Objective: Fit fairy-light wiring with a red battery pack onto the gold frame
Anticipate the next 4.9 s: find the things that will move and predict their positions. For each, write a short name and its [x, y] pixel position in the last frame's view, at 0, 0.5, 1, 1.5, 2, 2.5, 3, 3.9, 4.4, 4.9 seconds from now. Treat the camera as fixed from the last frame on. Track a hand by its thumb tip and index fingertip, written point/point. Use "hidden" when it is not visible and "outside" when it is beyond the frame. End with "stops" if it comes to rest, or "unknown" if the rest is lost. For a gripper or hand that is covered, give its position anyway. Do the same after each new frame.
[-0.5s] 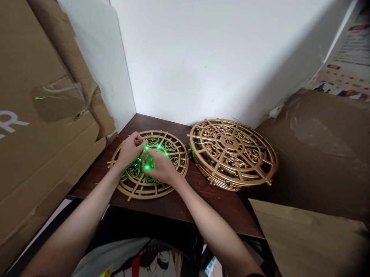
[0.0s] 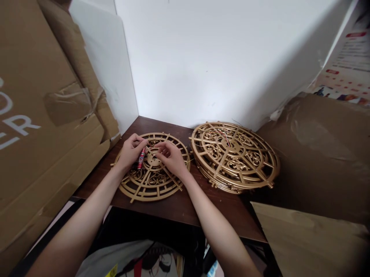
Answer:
red battery pack with fairy-light wire: [141, 158] [139, 160] [139, 159] [142, 154] [143, 153] [145, 152] [146, 151] stops
left hand: [148, 141]/[143, 143] [151, 143]/[147, 144] [150, 141]/[149, 144] [148, 143]/[152, 145] [156, 148]/[159, 152] [156, 149]/[159, 153] [157, 155]/[157, 149] [158, 153]/[159, 151] stops
right hand: [156, 154]/[154, 148] [160, 150]/[160, 146] [163, 153]/[156, 150] [160, 156]/[160, 156] [161, 156]/[161, 157] [160, 154]/[164, 157] [157, 154]/[158, 157] [160, 150]/[163, 156] [158, 152]/[159, 157] [160, 146]/[159, 153]

